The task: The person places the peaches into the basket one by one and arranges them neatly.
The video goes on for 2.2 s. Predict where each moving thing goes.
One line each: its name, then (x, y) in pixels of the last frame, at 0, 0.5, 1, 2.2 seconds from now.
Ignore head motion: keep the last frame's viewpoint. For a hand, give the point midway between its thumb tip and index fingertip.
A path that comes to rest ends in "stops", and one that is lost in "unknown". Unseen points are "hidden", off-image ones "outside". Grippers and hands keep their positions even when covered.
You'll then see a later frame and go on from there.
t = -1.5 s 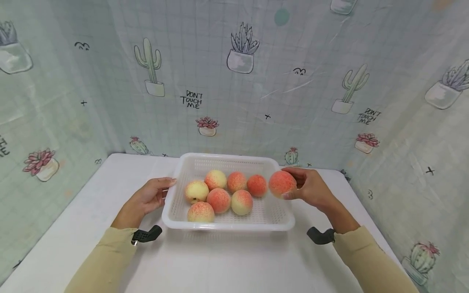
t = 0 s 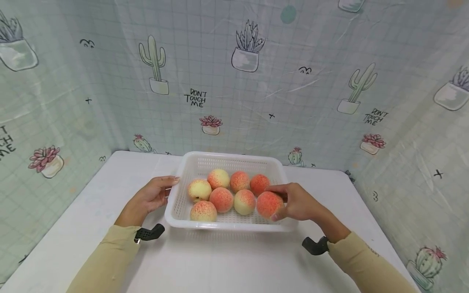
red-orange peach: (270, 204) (266, 209) (265, 209) (261, 213)
right hand: (266, 206) (262, 211) (262, 211) (258, 215)

